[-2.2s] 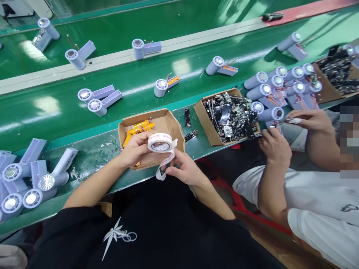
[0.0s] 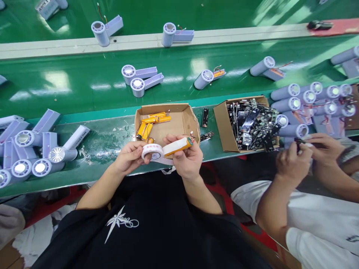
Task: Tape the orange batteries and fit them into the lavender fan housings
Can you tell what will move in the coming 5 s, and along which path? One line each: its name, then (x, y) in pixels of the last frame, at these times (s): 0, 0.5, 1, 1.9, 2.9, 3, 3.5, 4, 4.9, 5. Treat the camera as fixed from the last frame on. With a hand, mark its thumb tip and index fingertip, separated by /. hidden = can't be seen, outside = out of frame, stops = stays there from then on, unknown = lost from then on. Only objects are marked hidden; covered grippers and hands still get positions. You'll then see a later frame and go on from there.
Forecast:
white tape roll: (153, 152) (151, 152) (163, 151) (163, 142) stops
orange battery: (177, 146) (177, 146) (226, 122) (185, 125) (181, 143) (184, 134) (145, 84) (146, 91) (157, 87) (157, 87)
lavender fan housing: (145, 84) (145, 84) (145, 84) (161, 78) (140, 100) (133, 93) (135, 92) (136, 90) (153, 82) (153, 82)
shallow cardboard battery tray: (167, 129) (167, 129) (167, 129) (172, 110) (164, 137) stops
left hand: (142, 149)/(148, 157) (142, 150)/(152, 155) (170, 155)/(162, 164) (163, 72)/(159, 82) (135, 104)/(136, 104) (128, 98)/(130, 100) (134, 87)/(135, 89) (141, 83)/(140, 85) (166, 141)/(162, 141) (163, 147)/(162, 145)
right hand: (177, 151)/(172, 138) (173, 152)/(173, 139) (205, 128)/(202, 117) (184, 129)/(190, 117) (183, 143)/(186, 132) (184, 136)/(186, 123) (143, 90)/(139, 80) (146, 96)/(142, 90) (173, 150)/(169, 150) (171, 152)/(169, 153)

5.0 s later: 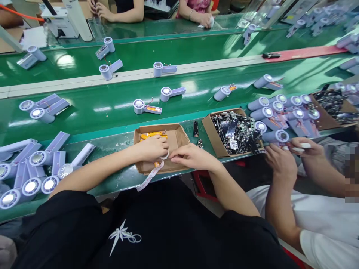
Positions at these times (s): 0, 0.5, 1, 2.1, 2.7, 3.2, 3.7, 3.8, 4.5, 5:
white tape roll: (164, 153) (165, 147) (136, 148) (151, 157) (160, 160) (159, 154) (174, 180) (157, 153) (161, 155) (161, 155)
orange battery: hidden hidden hidden (174, 145) (166, 146) (169, 148) (211, 118) (206, 124) (243, 157) (232, 159)
lavender fan housing: (172, 93) (172, 93) (172, 93) (172, 93) (172, 93) (172, 93) (172, 93) (172, 93) (172, 93) (212, 62)
left hand: (163, 158)/(161, 156) (164, 154)/(162, 153) (136, 155)/(139, 154) (150, 163)/(154, 161) (155, 165)/(158, 167) (156, 162)/(162, 163) (172, 185)/(173, 185) (161, 164)/(162, 160) (194, 98)/(199, 85) (179, 87)/(189, 78)
right hand: (170, 160)/(168, 162) (161, 167)/(169, 175) (161, 149)/(162, 148) (174, 139)/(173, 132) (163, 149)/(153, 145) (165, 149)/(160, 136) (212, 117)/(206, 109) (213, 121)/(207, 114) (215, 161)/(210, 152) (208, 161)/(214, 152)

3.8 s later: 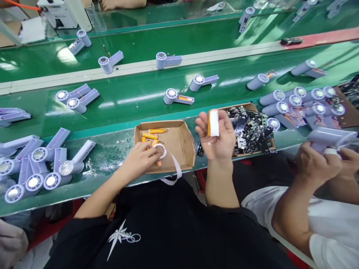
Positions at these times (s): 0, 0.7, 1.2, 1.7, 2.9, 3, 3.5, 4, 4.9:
white tape roll: (159, 151) (163, 154) (163, 154) (163, 154) (163, 154) (163, 154) (163, 154) (160, 155) (142, 154)
orange battery: (213, 123) (289, 169) (255, 162) (191, 101) (151, 100) (151, 100) (169, 97) stops
lavender fan housing: (203, 81) (203, 81) (198, 68) (146, 101) (149, 100) (149, 100) (163, 94) stops
left hand: (162, 162)/(163, 159) (201, 93)/(207, 79) (186, 81)/(196, 71) (142, 104)/(144, 103) (154, 94)/(155, 96) (155, 93)/(156, 96) (163, 95)/(170, 89) (161, 164)/(160, 160) (134, 159)/(144, 159)
right hand: (222, 119)/(215, 111) (222, 163)/(216, 152) (213, 162)/(220, 152) (167, 110)/(183, 103) (155, 106)/(155, 102) (153, 106)/(155, 104) (163, 148)/(165, 144) (179, 164)/(178, 165) (159, 156)/(163, 152)

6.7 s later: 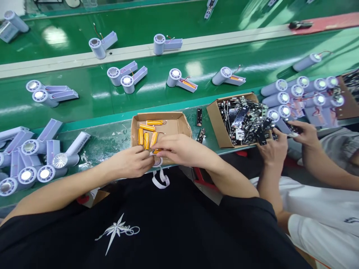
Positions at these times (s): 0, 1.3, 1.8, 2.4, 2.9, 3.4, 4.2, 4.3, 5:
white tape roll: (156, 159) (163, 144) (163, 144) (163, 144) (163, 144) (163, 144) (167, 145) (162, 142) (149, 145)
orange battery: (158, 152) (201, 136) (199, 141) (181, 144) (182, 85) (174, 93) (190, 94) stops
lavender fan housing: (133, 80) (133, 80) (155, 87) (158, 96) (160, 96) (166, 96) (186, 90) stops
left hand: (149, 161)/(152, 161) (162, 97)/(156, 91) (148, 100)/(150, 93) (153, 99)/(155, 98) (160, 89)/(161, 91) (168, 86)/(165, 90) (165, 151)/(163, 147) (158, 150)/(157, 148) (141, 150)/(150, 150)
right hand: (157, 153)/(150, 151) (194, 139)/(197, 126) (189, 141)/(191, 126) (177, 143)/(177, 129) (179, 91)/(184, 79) (175, 98)/(171, 92) (170, 165)/(171, 160) (173, 162)/(170, 162) (173, 143)/(169, 138)

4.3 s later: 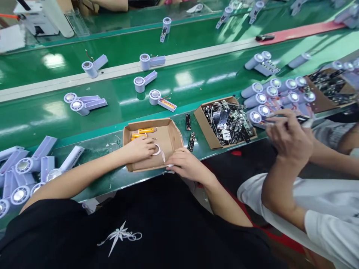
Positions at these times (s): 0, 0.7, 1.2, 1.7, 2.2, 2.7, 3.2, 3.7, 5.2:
white tape roll: (155, 149) (140, 153) (142, 160) (148, 161) (152, 164) (150, 163) (152, 162) (152, 162) (154, 158)
orange battery: hidden (147, 143) (153, 142) (159, 147) (156, 151) (165, 140) (163, 147) (160, 152) (171, 148)
left hand: (152, 157)/(151, 155) (134, 159)/(143, 158) (140, 166)/(145, 164) (143, 166)/(147, 167) (148, 169)/(150, 169) (146, 168)/(149, 167) (148, 167)/(150, 167) (148, 167)/(150, 167) (152, 166)/(156, 166)
right hand: (166, 168)/(164, 168) (163, 149)/(160, 145) (149, 146)/(153, 138) (156, 156)/(156, 147) (153, 159)/(152, 154) (155, 144)/(156, 137) (156, 153)/(155, 146) (151, 164)/(165, 158) (170, 150)/(168, 142)

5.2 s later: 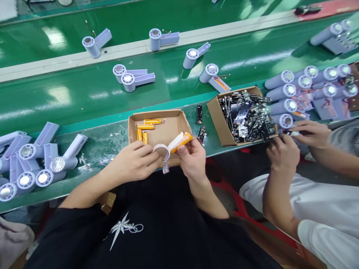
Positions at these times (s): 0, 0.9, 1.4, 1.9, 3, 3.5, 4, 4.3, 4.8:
orange battery: (181, 142) (206, 136) (199, 129) (196, 128) (206, 127) (205, 128) (203, 124) (201, 124) (200, 127)
lavender fan housing: (196, 55) (196, 55) (199, 45) (144, 68) (99, 122) (141, 85) (155, 84) (157, 81) (160, 80)
lavender fan housing: (137, 81) (137, 81) (137, 81) (148, 76) (100, 147) stops
lavender fan housing: (129, 72) (129, 72) (129, 72) (138, 59) (120, 110) stops
left hand: (158, 161)/(163, 160) (186, 69)/(187, 56) (190, 56)/(193, 49) (152, 83)/(147, 67) (95, 134)/(102, 126) (131, 90)/(138, 84) (154, 83)/(156, 81) (153, 81)/(155, 82) (152, 79)/(161, 81)
right hand: (179, 144)/(176, 135) (206, 140)/(205, 133) (194, 133)/(198, 126) (194, 131)/(196, 125) (206, 127)/(207, 123) (205, 127)/(206, 123) (203, 124)/(202, 121) stops

